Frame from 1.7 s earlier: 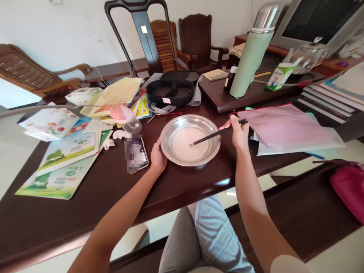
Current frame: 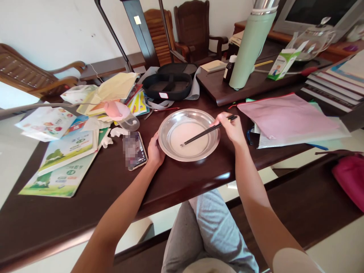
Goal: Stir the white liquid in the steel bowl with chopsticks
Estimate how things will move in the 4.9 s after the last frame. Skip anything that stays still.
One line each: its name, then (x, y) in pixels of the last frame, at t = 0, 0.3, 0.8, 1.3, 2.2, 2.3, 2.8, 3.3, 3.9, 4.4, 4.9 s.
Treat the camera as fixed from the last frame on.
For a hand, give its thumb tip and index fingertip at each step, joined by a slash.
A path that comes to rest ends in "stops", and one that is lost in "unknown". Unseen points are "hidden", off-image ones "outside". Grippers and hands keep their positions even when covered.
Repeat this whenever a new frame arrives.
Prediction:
pair of black chopsticks: (210, 130) (218, 127) (211, 131) (207, 129) (215, 125) (218, 128) (213, 131) (207, 130) (217, 124) (217, 128) (210, 131)
right hand: (218, 113)/(217, 125) (228, 107)/(223, 122) (220, 113)/(218, 125) (215, 116)/(214, 125) (224, 110)/(221, 122) (227, 108)/(223, 123) (223, 113)/(220, 126) (216, 116)/(214, 126) (227, 107)/(223, 122) (227, 108)/(223, 123) (218, 114)/(217, 125)

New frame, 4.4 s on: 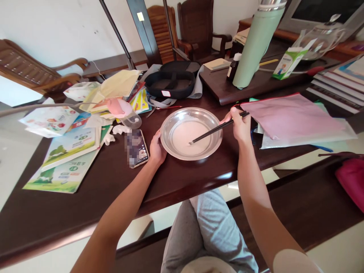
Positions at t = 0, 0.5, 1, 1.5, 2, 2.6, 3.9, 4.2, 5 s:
pair of black chopsticks: (220, 127) (212, 130) (211, 127) (218, 125) (219, 130) (212, 126) (218, 125) (211, 128) (211, 130)
right hand: (231, 107)/(226, 122) (221, 113)/(220, 125) (220, 113)/(219, 123) (228, 108)/(224, 122) (229, 109)/(224, 124) (220, 113)/(218, 124) (228, 108)/(224, 122) (219, 115)/(219, 125) (219, 115)/(218, 126)

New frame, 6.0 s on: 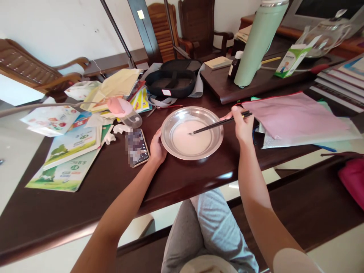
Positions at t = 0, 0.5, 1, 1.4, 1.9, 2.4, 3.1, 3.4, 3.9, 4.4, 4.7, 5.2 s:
pair of black chopsticks: (221, 123) (224, 127) (215, 130) (214, 130) (213, 126) (220, 123) (214, 125) (216, 130) (213, 127) (215, 124) (215, 129) (213, 128)
right hand: (232, 105)/(228, 120) (235, 105)/(229, 122) (225, 111)/(223, 124) (224, 111)/(222, 125) (223, 112)/(222, 123) (231, 106)/(226, 121) (224, 109)/(223, 121) (225, 110)/(223, 123) (222, 112)/(221, 123) (225, 110)/(223, 122) (224, 111)/(222, 125) (222, 112)/(222, 124)

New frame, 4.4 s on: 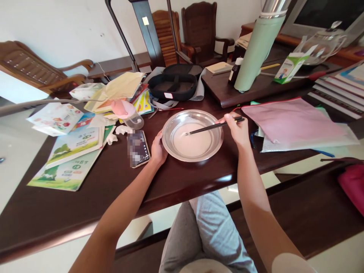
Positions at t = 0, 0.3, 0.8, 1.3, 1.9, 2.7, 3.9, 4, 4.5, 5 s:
pair of black chopsticks: (216, 127) (215, 132) (213, 131) (218, 127) (217, 132) (223, 130) (223, 127) (224, 130) (217, 132) (214, 132)
right hand: (225, 114)/(223, 125) (224, 115)/(223, 128) (223, 116)/(222, 127) (229, 112)/(227, 126) (226, 113)/(225, 127) (234, 108)/(230, 125) (235, 109)/(229, 123) (235, 109)/(229, 125) (226, 114)/(224, 127) (223, 115)/(223, 128)

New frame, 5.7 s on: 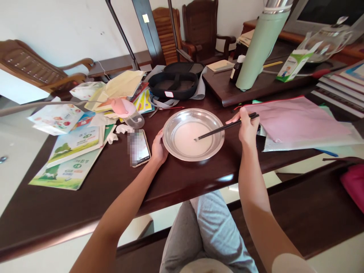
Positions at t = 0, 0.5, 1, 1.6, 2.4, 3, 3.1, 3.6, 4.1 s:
pair of black chopsticks: (227, 127) (224, 130) (216, 131) (221, 125) (218, 126) (226, 128) (217, 131) (214, 128) (221, 125)
right hand: (240, 105)/(233, 122) (237, 108)/(230, 124) (226, 114)/(225, 126) (232, 109)/(227, 123) (229, 112)/(226, 124) (240, 106)/(232, 124) (227, 112)/(226, 127) (223, 115)/(223, 126) (232, 109)/(228, 124)

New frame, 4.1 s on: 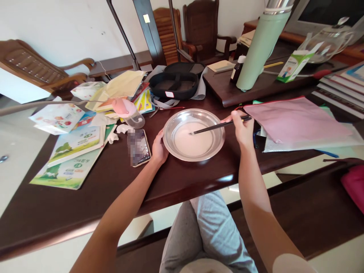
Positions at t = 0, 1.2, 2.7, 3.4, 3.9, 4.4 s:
pair of black chopsticks: (221, 125) (213, 128) (213, 132) (224, 128) (218, 131) (212, 132)
right hand: (232, 110)/(228, 124) (224, 115)/(222, 127) (224, 116)/(223, 128) (238, 108)/(232, 124) (229, 112)/(227, 127) (223, 116)/(221, 128)

